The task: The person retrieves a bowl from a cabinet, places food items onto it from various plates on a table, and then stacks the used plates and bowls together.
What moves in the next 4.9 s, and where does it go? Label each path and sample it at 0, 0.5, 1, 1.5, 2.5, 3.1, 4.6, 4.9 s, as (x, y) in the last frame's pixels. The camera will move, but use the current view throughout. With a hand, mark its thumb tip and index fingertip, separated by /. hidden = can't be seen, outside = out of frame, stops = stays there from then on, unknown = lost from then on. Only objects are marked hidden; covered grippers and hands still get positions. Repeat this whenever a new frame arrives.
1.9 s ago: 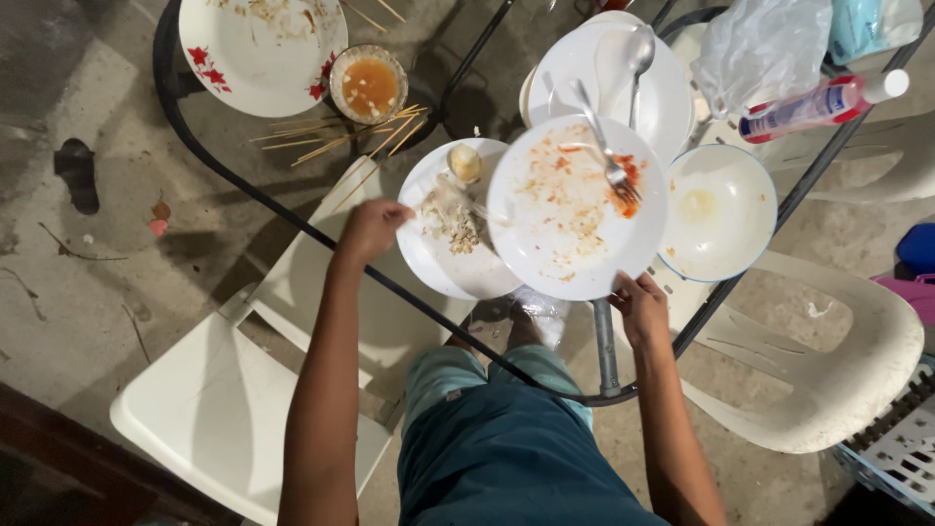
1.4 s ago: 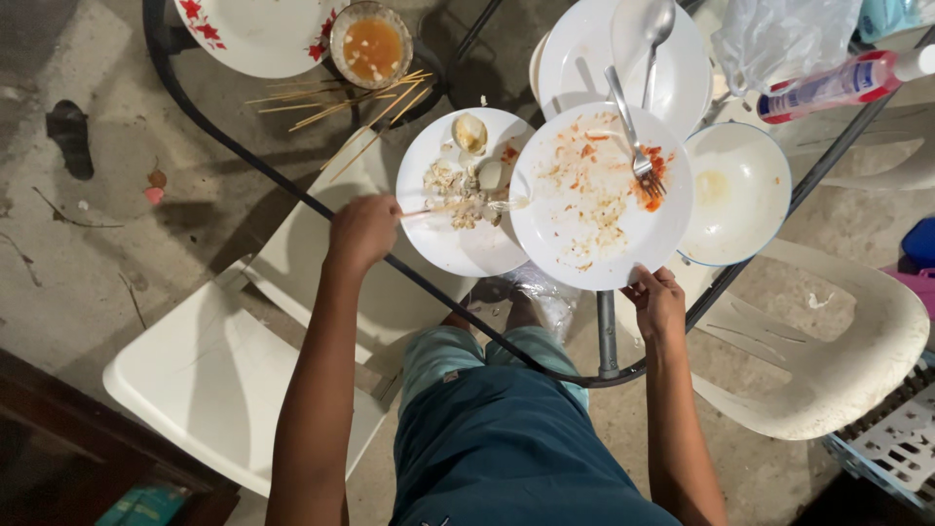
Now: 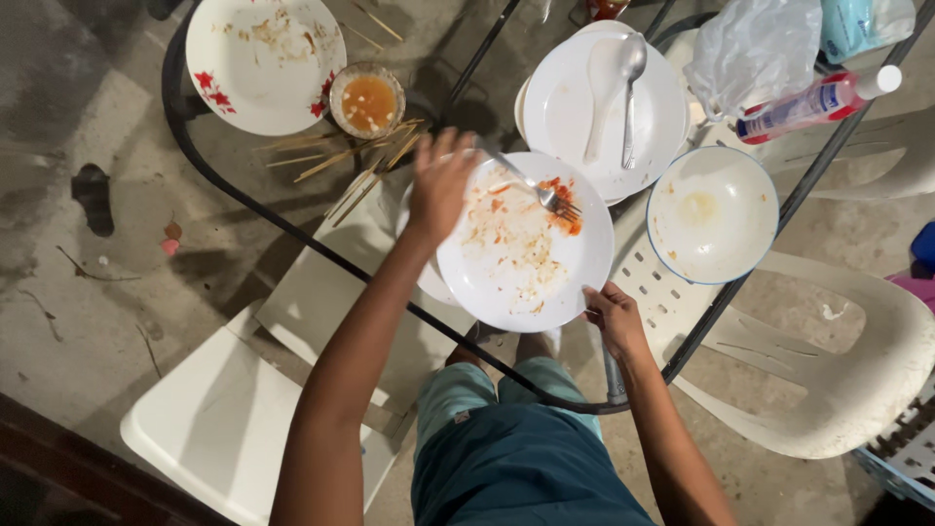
white plate with red sauce stains: (524, 241) (598, 231) (662, 214) (684, 210) (692, 205) (667, 183) (597, 116) (596, 120)
metal fork: (532, 184) (589, 170) (574, 104) (582, 97) (597, 88) (573, 81) hidden hidden
metal tablespoon: (631, 91) (631, 91) (631, 91) (631, 91) (616, 79) (592, 73) (582, 70) (583, 87)
white plastic rice paddle: (600, 94) (600, 94) (600, 94) (600, 94) (609, 79) (585, 73) (573, 76) (573, 90)
left hand: (463, 157)/(468, 143) (535, 168)/(541, 170) (564, 152)/(555, 151) (579, 151)/(567, 149) (580, 120)/(569, 118) (555, 114)/(550, 119) (554, 136)/(539, 122) (552, 152)/(539, 136)
right hand: (588, 290)/(581, 286) (650, 290)/(642, 285) (701, 279)/(697, 282) (721, 274)/(717, 276) (731, 271)/(725, 272) (710, 242)/(703, 242) (650, 158)/(646, 177) (648, 161)/(663, 170)

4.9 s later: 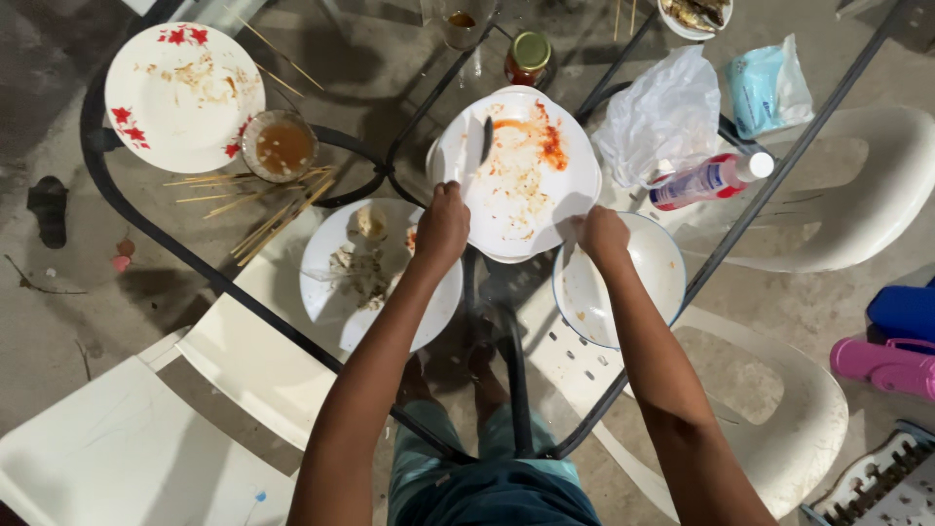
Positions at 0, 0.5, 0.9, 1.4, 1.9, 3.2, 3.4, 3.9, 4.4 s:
plate with red flower pattern: (186, 98) (186, 98) (186, 98) (189, 101) (153, 157) (527, 179) (524, 174) (522, 165) (522, 165)
metal tablespoon: (484, 146) (299, 134) (123, 122) (99, 114) (95, 101) (489, 151) (489, 154) (484, 149) (373, 71)
white plastic rice paddle: (470, 149) (293, 158) (123, 139) (102, 129) (96, 126) (478, 156) (477, 156) (475, 149) (359, 85)
left hand: (463, 204)/(453, 188) (310, 210)/(302, 198) (145, 187)/(139, 175) (129, 182)/(128, 175) (125, 182)/(117, 168) (464, 207)/(454, 193) (466, 208)/(455, 193) (459, 206)/(450, 188) (356, 126)/(353, 119)
right hand: (572, 216)/(588, 226) (351, 212)/(349, 228) (264, 172)/(263, 166) (265, 162)/(269, 156) (265, 210)/(266, 203) (551, 232)/(548, 227) (549, 229)/(546, 226) (564, 234)/(565, 243) (583, 242)/(570, 249)

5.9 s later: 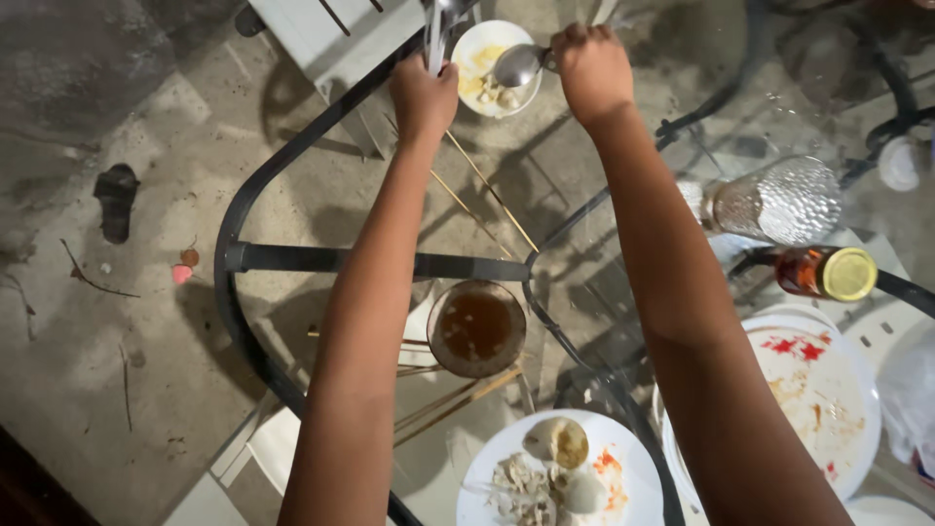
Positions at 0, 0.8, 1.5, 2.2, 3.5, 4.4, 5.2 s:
large white bowl with blue rim: (887, 514) (887, 514) (887, 514) (887, 514) outside (731, 405) (744, 408)
small white bowl with yellow residue: (495, 69) (704, 389) (741, 408) (765, 427) (732, 384) (741, 429) (763, 446)
metal fork: hidden hidden hidden hidden (655, 331) (694, 337) (712, 363)
metal tablespoon: (447, 18) (639, 278) (661, 314) (714, 417) (647, 321) (680, 326) (695, 351)
white plastic rice paddle: (434, 29) (622, 271) (671, 307) (681, 414) (631, 314) (681, 328) (710, 358)
metal serving spoon: (538, 61) (850, 495) outside (746, 488) (669, 385) (691, 390) (701, 409)
left hand: (453, 64)/(443, 66) (650, 361)/(637, 352) (703, 389)/(680, 384) (751, 525)/(721, 503) (687, 388)/(672, 381) (699, 412)/(683, 403) (699, 433)/(697, 399)
right hand: (565, 56)/(559, 46) (825, 476)/(821, 453) outside/(767, 515) (735, 474)/(726, 459) outside (778, 460)/(766, 444) (802, 458)/(781, 437)

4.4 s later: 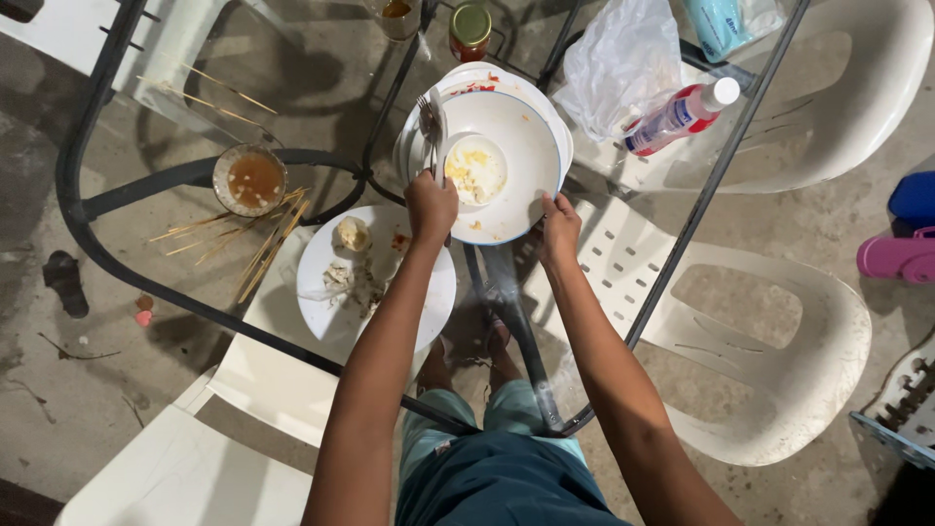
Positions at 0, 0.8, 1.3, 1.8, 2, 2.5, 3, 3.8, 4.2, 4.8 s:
metal fork: (428, 129) (449, 140) (457, 135) (439, 166) stops
metal tablespoon: (432, 131) (452, 144) (459, 134) (447, 152) stops
white plastic rice paddle: (440, 134) (471, 146) (469, 141) (455, 157) stops
metal serving spoon: (435, 164) (447, 173) (452, 171) (444, 210) stops
translucent plastic bag: (619, 67) (619, 67) (619, 67) (616, 53) (614, 55) (617, 90) (606, 243) (478, 333) (485, 327) (492, 329)
left hand: (448, 176)/(442, 178) (457, 192)/(441, 167) (463, 187)/(440, 155) (493, 212)/(484, 181) (516, 227)/(507, 197) (549, 210)/(533, 183) (561, 231)/(550, 177) (443, 335)/(457, 319) (444, 329)/(444, 300) (460, 357)/(457, 307)
right hand: (546, 194)/(539, 189) (553, 181)/(547, 179) (586, 148)/(601, 131) (594, 121)/(605, 115) (583, 150)/(598, 144) (667, 95)/(669, 85) (653, 290)/(646, 271) (527, 333)/(525, 333) (535, 337)/(543, 305) (540, 327)/(538, 305)

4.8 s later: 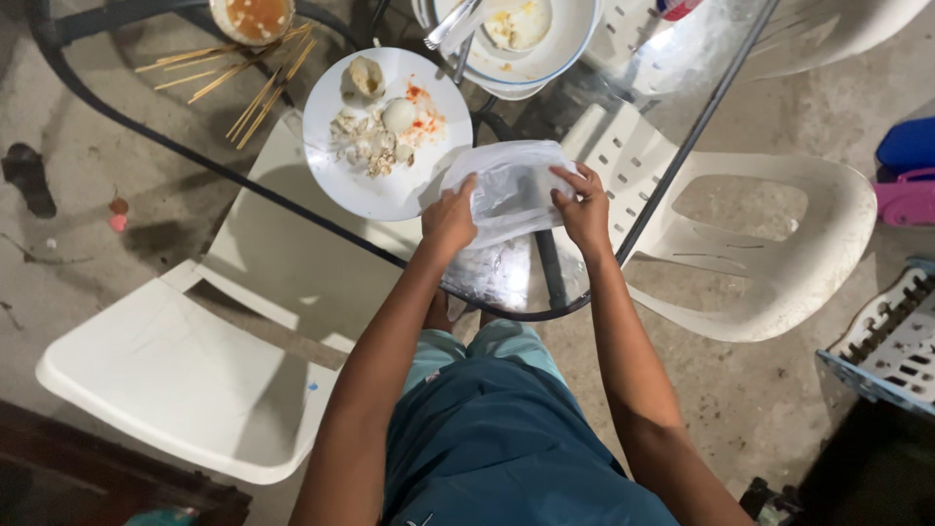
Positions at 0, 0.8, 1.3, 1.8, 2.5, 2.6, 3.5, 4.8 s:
white plate with egg and food scraps: (387, 133) (374, 135) (333, 146) (390, 142) (418, 158) (424, 157) (465, 151) (474, 172)
translucent plastic bag: (504, 193) (501, 195) (482, 192) (485, 210) (497, 206) (498, 205) (501, 205) (504, 222)
left hand: (468, 227)/(467, 174) (332, 195)/(329, 194) (250, 201)/(250, 193) (300, 160)/(296, 147) (344, 139)/(341, 128) (353, 133)/(350, 123) (407, 138)/(400, 118) (422, 164)/(416, 145)
right hand: (553, 193)/(554, 166) (559, 189)/(553, 166) (539, 181)/(529, 159) (511, 163)/(494, 147) (526, 161)/(513, 141) (527, 162)/(514, 142) (545, 169)/(545, 144) (543, 165)/(544, 160)

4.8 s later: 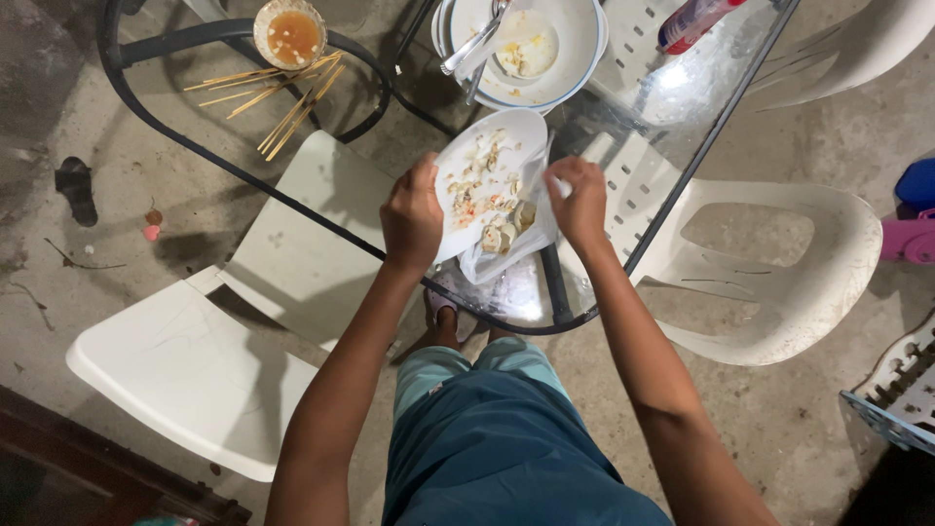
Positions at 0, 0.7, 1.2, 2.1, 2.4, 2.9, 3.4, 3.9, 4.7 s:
white plate with egg and food scraps: (482, 181) (503, 179) (515, 185) (506, 192) (500, 180) (495, 176) (515, 186) (530, 206) (552, 222)
white plastic rice paddle: (491, 41) (491, 41) (491, 41) (491, 41) (491, 41) (496, 43) (635, 209) (575, 240) (565, 282)
translucent plastic bag: (511, 234) (522, 252) stops
left hand: (434, 172)/(429, 154) (456, 168)/(456, 152) (466, 176)/(470, 153) (457, 172)/(462, 154) (449, 168)/(448, 150) (445, 163)/(445, 148) (474, 167)/(478, 149) (494, 177)/(497, 159) (516, 196)/(523, 181)
right hand: (551, 181)/(552, 176) (523, 195)/(513, 152) (540, 209)/(535, 175) (559, 72)/(556, 65) (507, 60)/(501, 56) (511, 61)/(502, 40) (645, 235)/(648, 232) (588, 266)/(594, 256) (569, 306)/(576, 297)

